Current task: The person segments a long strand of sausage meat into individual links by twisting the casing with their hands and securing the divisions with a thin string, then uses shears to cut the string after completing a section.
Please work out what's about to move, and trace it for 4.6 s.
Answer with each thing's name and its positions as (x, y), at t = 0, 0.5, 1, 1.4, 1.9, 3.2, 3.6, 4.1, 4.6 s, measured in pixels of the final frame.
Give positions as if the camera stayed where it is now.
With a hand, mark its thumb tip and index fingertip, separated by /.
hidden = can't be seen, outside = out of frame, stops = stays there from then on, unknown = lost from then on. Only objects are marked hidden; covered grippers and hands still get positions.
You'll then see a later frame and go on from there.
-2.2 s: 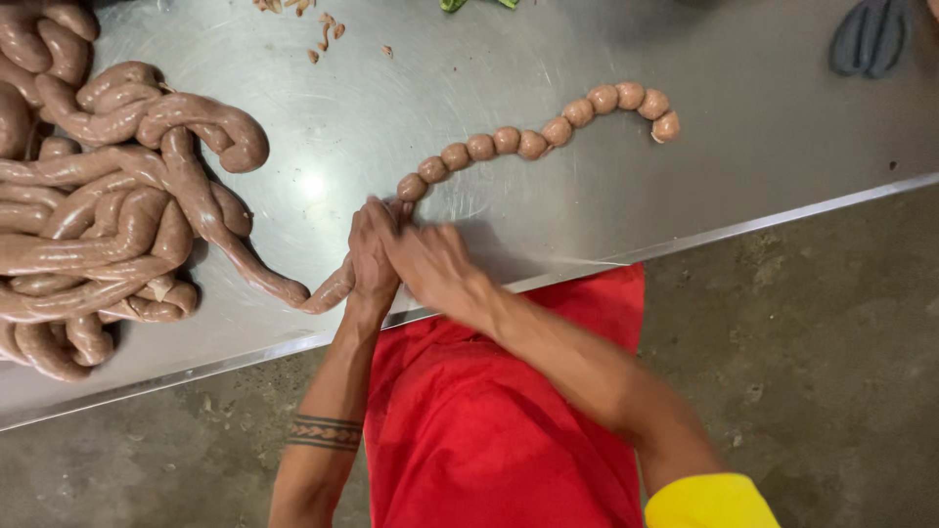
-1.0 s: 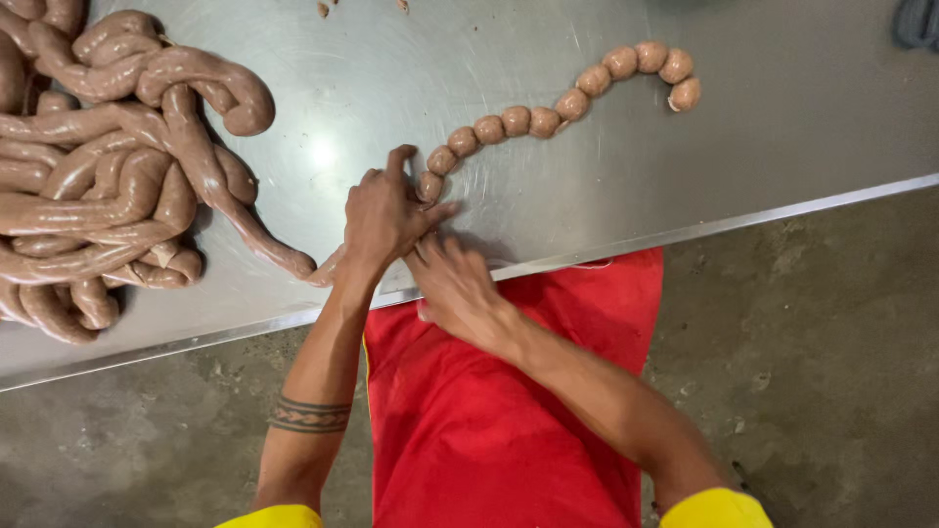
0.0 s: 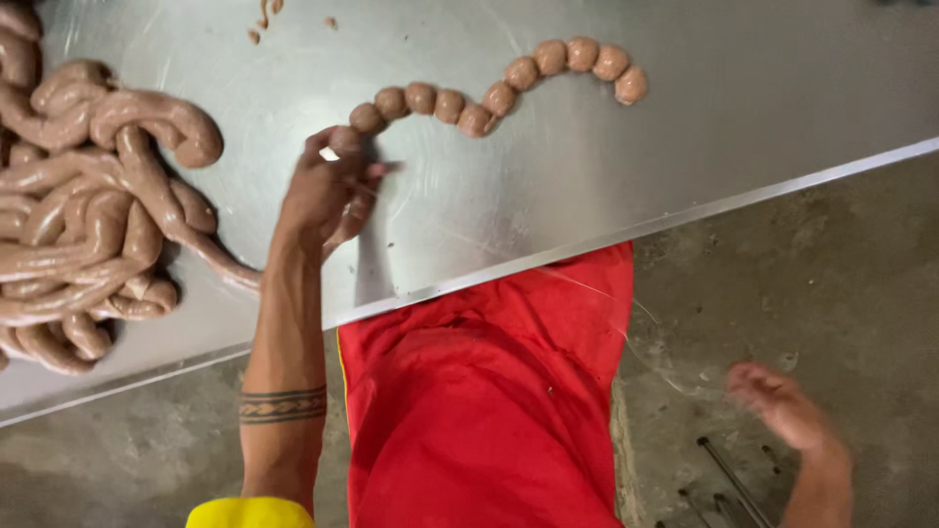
chain of small round sausage links: (477, 119) (475, 133) (477, 119) (467, 112) (463, 128) outside (17, 104) (123, 132) hidden
long stuffed sausage strand: (198, 243) (229, 271) (219, 259) (223, 252) (226, 256) (262, 312) (262, 312) (262, 312) (293, 313)
thin white string: (587, 286) (737, 154) (676, 158) (614, 162) (608, 168) (603, 225) (624, 205) (519, 252) (519, 252)
shears with blue-gray handles: outside (903, 0) (628, 155) (389, 289) (689, 144) (928, 15) stops
left hand: (355, 153)/(343, 129) (379, 216)/(362, 200) (364, 244)/(362, 232) (351, 245)/(352, 240) (381, 214)/(343, 179) outside outside (113, 165)/(86, 160) outside
right hand: (725, 378)/(716, 375) (893, 38)/(922, 25) unknown

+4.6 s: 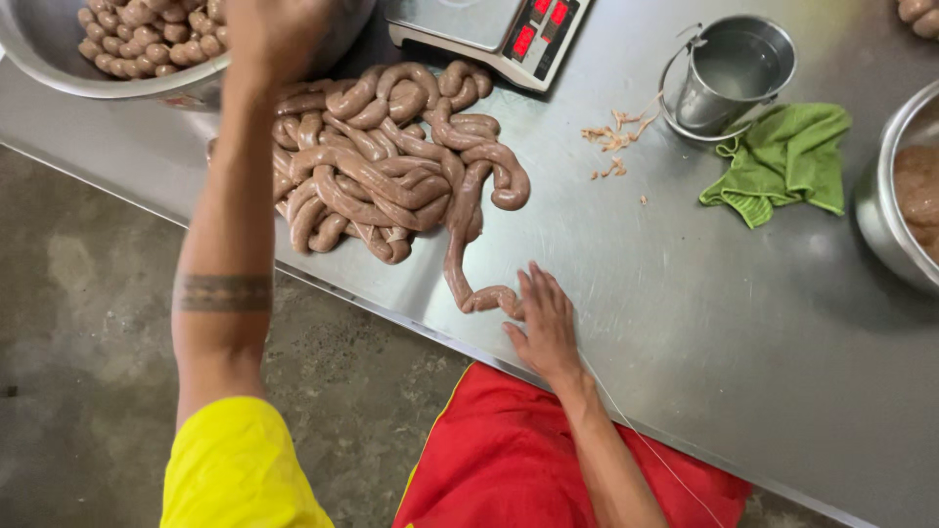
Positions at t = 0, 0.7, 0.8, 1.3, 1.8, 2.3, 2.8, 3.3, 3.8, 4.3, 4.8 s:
long stuffed sausage strand: (456, 271) (583, 298) (603, 266) (641, 273) (570, 259) (638, 219) (667, 236) (639, 203) (650, 209) (634, 205) (640, 202)
thin white string: (638, 434) (689, 462) (668, 444) (703, 427) (736, 410) (673, 407) (725, 422) (688, 426) (697, 387) (652, 393) (684, 378)
left hand: (356, 57)/(335, 4) (713, 409)/(707, 390) (724, 374)/(743, 342) (497, 237)/(487, 226) (400, 173)/(393, 159) (627, 214)/(606, 208) (622, 195)/(599, 199) (668, 330)/(695, 321) (710, 344)/(697, 332) (650, 340)/(641, 347) (638, 328)/(634, 333)
right hand: (513, 325)/(523, 284) (912, 417)/(867, 415) (926, 411)/(886, 410) (855, 409)/(903, 409) (808, 325)/(820, 327) (768, 359)/(779, 351) (801, 324)/(802, 323) (710, 508)/(688, 494) (758, 415)/(750, 409) (684, 453)/(685, 423) (737, 436)/(725, 419)

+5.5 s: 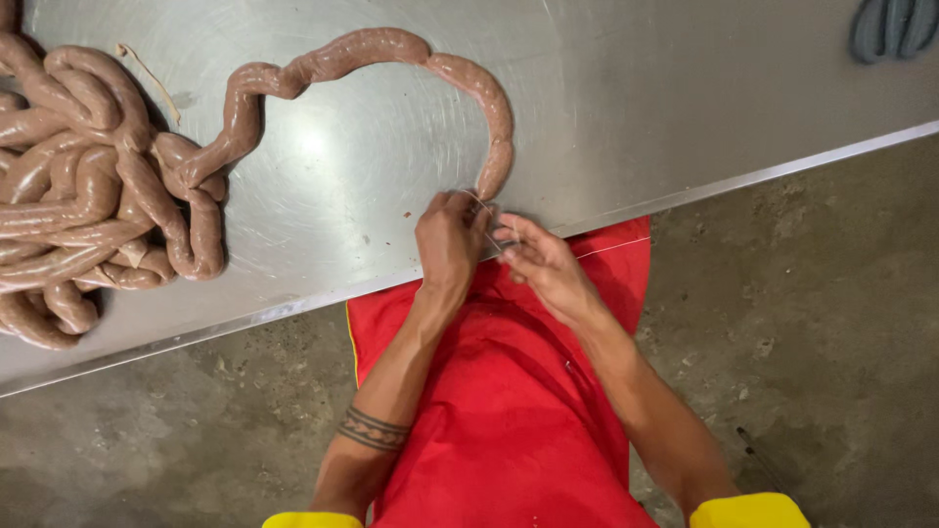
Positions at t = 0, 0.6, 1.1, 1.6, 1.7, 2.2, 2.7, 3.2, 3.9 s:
long stuffed sausage strand: (359, 47) (362, 61) (356, 58) (362, 277) (359, 226) (416, 160) (418, 168) (441, 145) (447, 131)
thin white string: (499, 246) (563, 223) (579, 252) (608, 268) (614, 263) (717, 185) stops
left hand: (481, 212)/(471, 200) (500, 205)/(490, 220) (289, 137)/(232, 115) (171, 265)/(147, 248) (189, 277)/(160, 263) (363, 239)/(346, 217) (351, 251)/(347, 230) (348, 250)/(332, 238) (413, 188)/(401, 159)
right hand: (509, 255)/(501, 220) (629, 242)/(607, 232) (679, 236)/(679, 238) (580, 173)/(571, 157) (592, 166)/(580, 151) (377, 230)/(365, 180) (445, 147)/(441, 91) (614, 92)/(605, 47) (510, 86)/(506, 32)

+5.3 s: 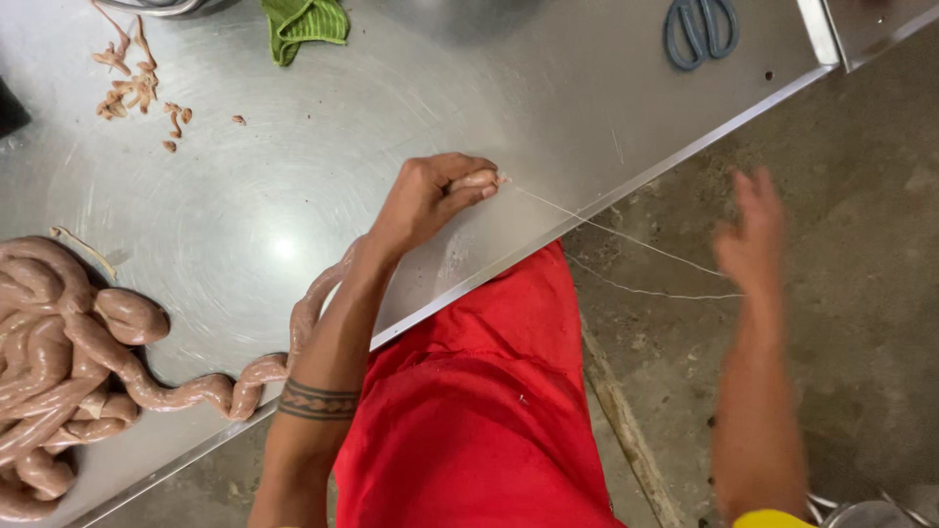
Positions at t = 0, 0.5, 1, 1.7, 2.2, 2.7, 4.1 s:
long stuffed sausage strand: (315, 296) (240, 381) (238, 370) (256, 364) (244, 373) (308, 307) (308, 315)
thin white string: (631, 239) (558, 192) (605, 150) (577, 252) (567, 157) (432, 173) (560, 285)
left hand: (489, 192)/(492, 171) (447, 122)/(447, 98) (456, 147)/(451, 72) (450, 145)/(468, 125) (423, 173)/(413, 111) (425, 154)/(411, 140) (411, 191)/(407, 163)
right hand: (717, 237)/(733, 187) (644, 263)/(631, 247) (730, 149)/(755, 112) (700, 376)/(680, 352) (665, 146)/(686, 123) (448, 237)/(459, 161) (682, 365)/(663, 365)

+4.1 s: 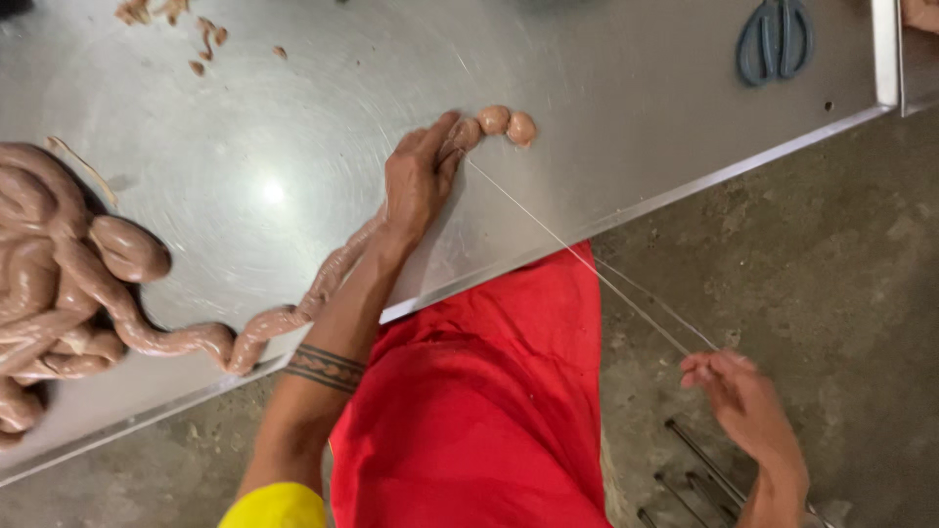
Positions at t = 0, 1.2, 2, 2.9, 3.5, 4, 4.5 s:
long stuffed sausage strand: (335, 270) (315, 268) (322, 281) (350, 168) (366, 192) (367, 177) (379, 161)
thin white string: (587, 264) (549, 182) (625, 243) (537, 162) stops
left hand: (459, 149)/(460, 118) (428, 169)/(390, 115) (406, 167)/(379, 145) (334, 260)/(279, 236) (364, 229)/(335, 207) (361, 219)/(337, 203) (355, 228)/(333, 206)
right hand: (694, 351)/(673, 350) (454, 128)/(434, 72) (777, 315)/(766, 286) (544, 15)/outside unknown

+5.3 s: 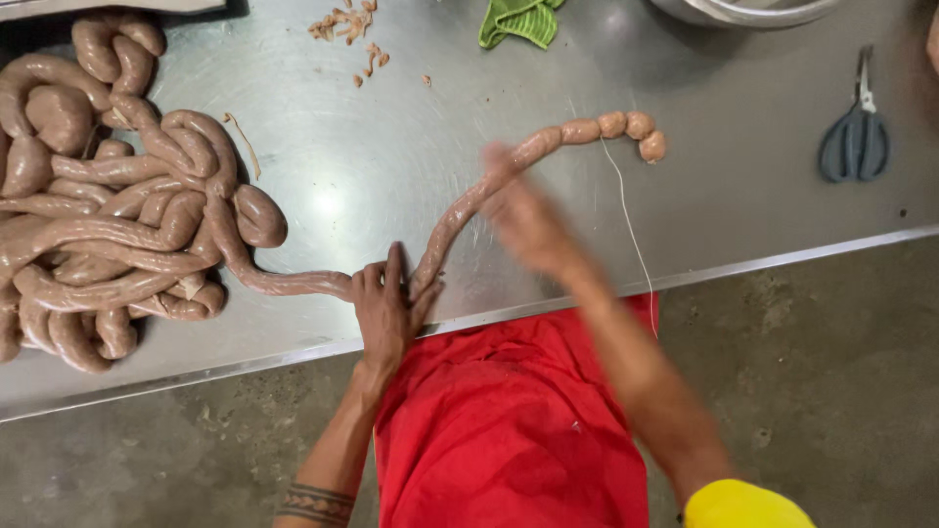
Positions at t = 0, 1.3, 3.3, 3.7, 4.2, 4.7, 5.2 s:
long stuffed sausage strand: (448, 227) (335, 291) (438, 249) (357, 277) (426, 247) (391, 270) (435, 260)
thin white string: (631, 232) (656, 303) (622, 326) (655, 264) (568, 279) (650, 292) (561, 247)
left hand: (424, 292)/(396, 258) (592, 169)/(621, 161) (549, 181)/(563, 157) (530, 202)/(567, 170) (537, 184)/(535, 165) (533, 210)/(550, 186) (531, 218)/(525, 218)
right hand: (495, 210)/(492, 169) (732, 431)/(720, 412) (718, 474)/(707, 456) (813, 379)/(830, 376) (604, 359)/(616, 314) (805, 411)/(821, 400) (589, 350)/(607, 286)

